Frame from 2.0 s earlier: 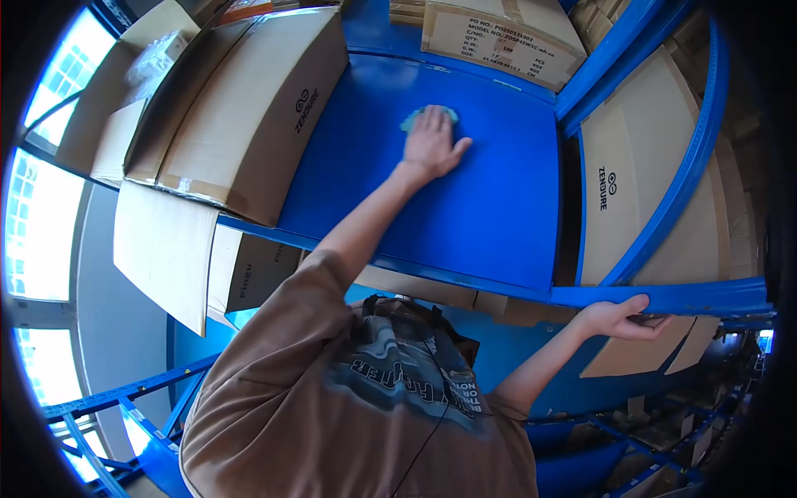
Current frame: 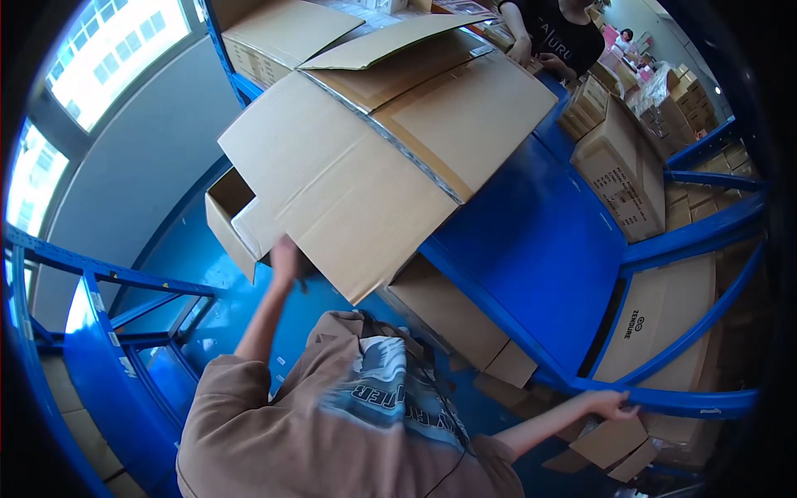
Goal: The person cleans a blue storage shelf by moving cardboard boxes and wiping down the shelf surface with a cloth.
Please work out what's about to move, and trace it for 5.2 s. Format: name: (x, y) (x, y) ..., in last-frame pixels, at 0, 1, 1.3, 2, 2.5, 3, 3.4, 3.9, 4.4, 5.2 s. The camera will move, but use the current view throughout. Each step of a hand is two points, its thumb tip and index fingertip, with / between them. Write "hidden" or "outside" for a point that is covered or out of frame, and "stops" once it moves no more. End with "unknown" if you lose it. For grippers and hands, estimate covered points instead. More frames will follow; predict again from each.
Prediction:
taped Zendure cardboard box: (411, 149) (437, 122) (432, 122) (434, 117) (417, 127) (421, 127) (432, 132) (447, 148) (464, 201) (535, 290)
left hand: (306, 240)/(312, 239) (293, 137)/(329, 128) (271, 127)/(300, 117) (270, 139)/(294, 133) (270, 122)/(294, 114) (301, 94)/(312, 95) (425, 109)/(424, 96) (442, 164)/(424, 163) (378, 206)/(365, 209) (517, 241)/(506, 237)
right hand: (630, 389)/(641, 401) (440, 193)/(454, 175) (447, 196)/(456, 177) (450, 194)/(456, 179) (447, 196)/(459, 181) (481, 209)/(496, 187) (529, 200)/(527, 172) (542, 191)/(528, 181) (572, 259)/(559, 250) (567, 395)/(573, 375)

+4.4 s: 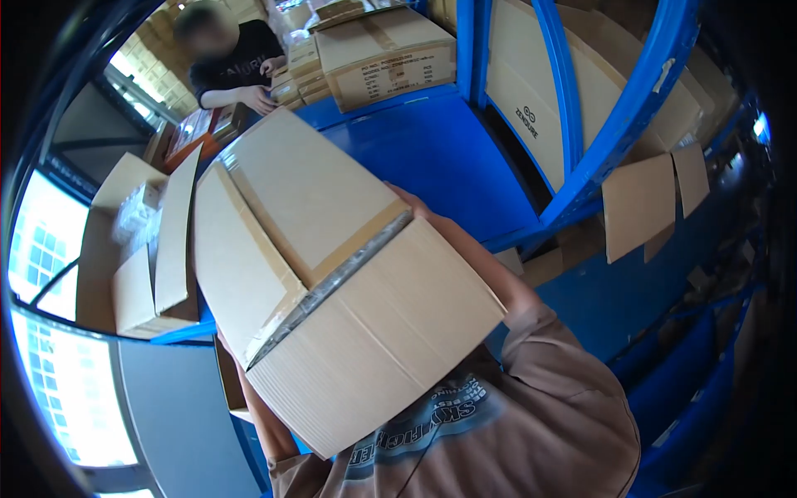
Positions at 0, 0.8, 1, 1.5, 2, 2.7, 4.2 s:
teal cleaning cloth: hidden hidden hidden hidden hidden (334, 249) (313, 268)
taped Zendure cardboard box: (311, 243) (435, 211) (443, 209) (442, 193) (434, 165) (400, 151) (400, 151)
left hand: (269, 320)/(272, 327) (343, 230)/(341, 234) (335, 270)/(333, 253) (358, 330)/(369, 323) (385, 237)/(363, 218) (373, 263)/(355, 234) (336, 285)/(327, 254)
right hand: (381, 186)/(378, 188) (557, 231)/(543, 213) (571, 295)/(554, 279) (561, 247)/(532, 234) (519, 242)/(505, 233) (325, 331)/(312, 324) (334, 270)/(332, 260)

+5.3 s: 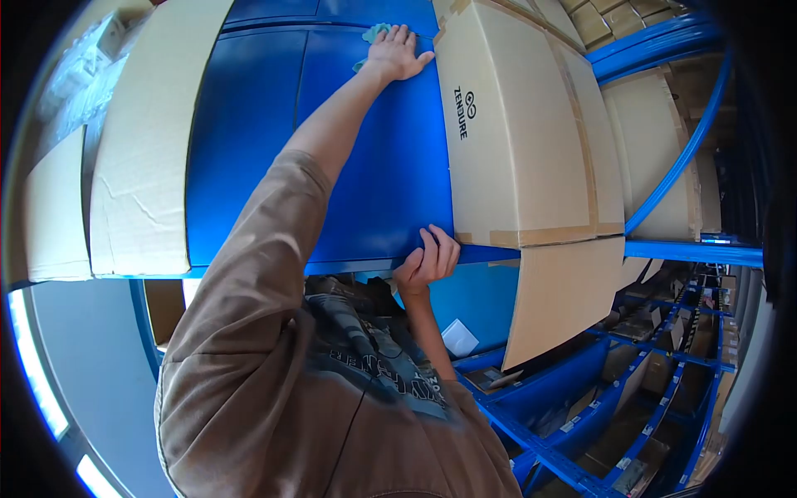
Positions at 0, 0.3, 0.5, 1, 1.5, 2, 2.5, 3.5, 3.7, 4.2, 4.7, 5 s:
teal cleaning cloth: (376, 39) (392, 70) (387, 148) (245, 134) (38, 168) (62, 251) (143, 207) hidden hidden hidden hidden outside
open cardboard box of white packets: (106, 156) (106, 156) (106, 156) (67, 200) (78, 174) (60, 179) (63, 170) (62, 147) (58, 147) (56, 151) (53, 161) (60, 164)
left hand: (428, 56)/(412, 33) (435, 94)/(425, 71) (414, 173)/(422, 155) (70, 173)/(68, 127) (49, 183)/(47, 152) (59, 231)/(55, 222) (97, 186)/(122, 143) (66, 261)/(56, 253) (61, 260)/(51, 252) (43, 268)/(37, 269) (33, 262)/(27, 268) unknown
right hand: (421, 247)/(421, 229) (418, 246)/(416, 232) (418, 246)/(413, 235) (420, 248)/(415, 235) (422, 250)/(415, 237) (422, 246)/(414, 238) (140, 237)/(117, 177) unknown

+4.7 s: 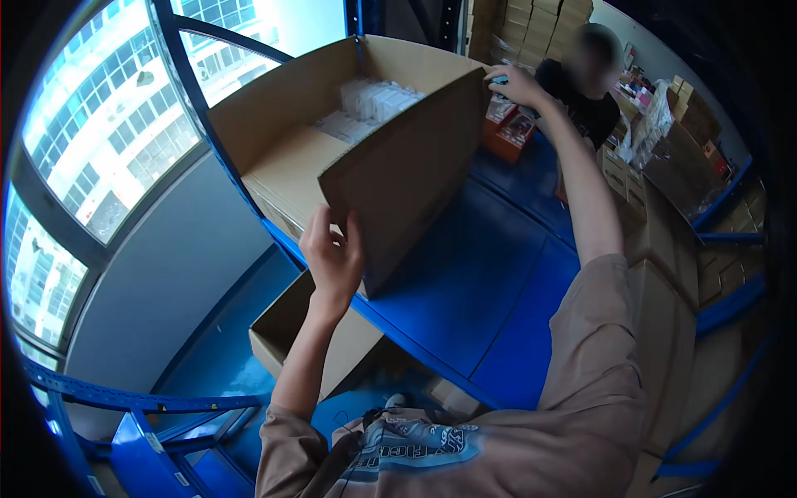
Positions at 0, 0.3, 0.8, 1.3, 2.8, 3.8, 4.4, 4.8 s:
teal cleaning cloth: (498, 80) (540, 169) (572, 285) (543, 237) (461, 209) (563, 269) (505, 274) (457, 321)
open cardboard box of white packets: (355, 156) (353, 206) stops
left hand: (356, 214)/(348, 209) (371, 287)/(344, 276) (417, 316)/(418, 302) (416, 313)/(415, 299) (418, 314)/(416, 288) (418, 321)/(421, 293) (419, 320)/(421, 291) (417, 323)/(418, 299)
right hand: (494, 86)/(488, 80) (528, 160)/(529, 152) (554, 280)/(568, 272) (521, 228)/(535, 222) (459, 211)/(458, 190) (560, 270)/(564, 260) (487, 268)/(486, 256) (445, 326)/(438, 313)

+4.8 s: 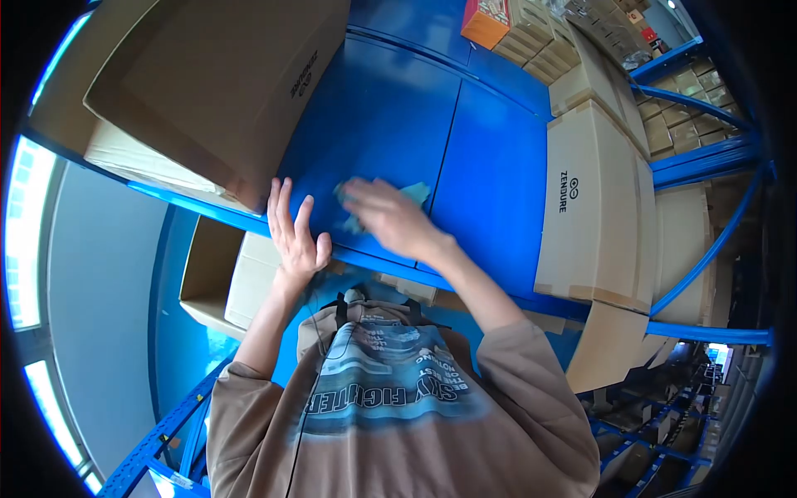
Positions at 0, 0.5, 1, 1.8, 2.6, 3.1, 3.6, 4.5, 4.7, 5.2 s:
teal cleaning cloth: (377, 203) (371, 69) (384, 92) (382, 153) (433, 143) (418, 244) (455, 272) (471, 102) (498, 110) (491, 245)
right hand: (364, 213)/(349, 200) (370, 69)/(372, 51) (368, 101)/(368, 81) (375, 153)/(363, 131) (430, 150)/(422, 135) (417, 246)/(406, 226) (441, 283)/(432, 266) (471, 102)/(467, 90) (495, 109)/(494, 99) (473, 254)/(495, 227)

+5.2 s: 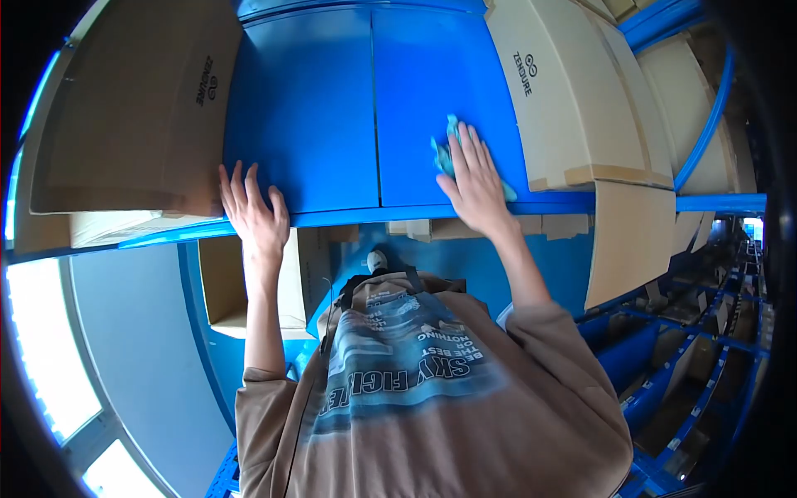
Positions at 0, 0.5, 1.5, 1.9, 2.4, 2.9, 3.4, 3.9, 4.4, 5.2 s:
teal cleaning cloth: (456, 154) (466, 124) (411, 19) (404, 20) (333, 21) (252, 28) (315, 12) (457, 17) (471, 59) (473, 150)
right hand: (438, 171)/(453, 135) (459, 137)/(474, 110) (406, 15)/(415, 4) (399, 16)/(402, 6) (333, 17)/(331, 9) (252, 34)/(249, 29) (308, 20)/(303, 16) (454, 22)/(454, 15) (470, 67)/(472, 52) (468, 162)/(476, 135)

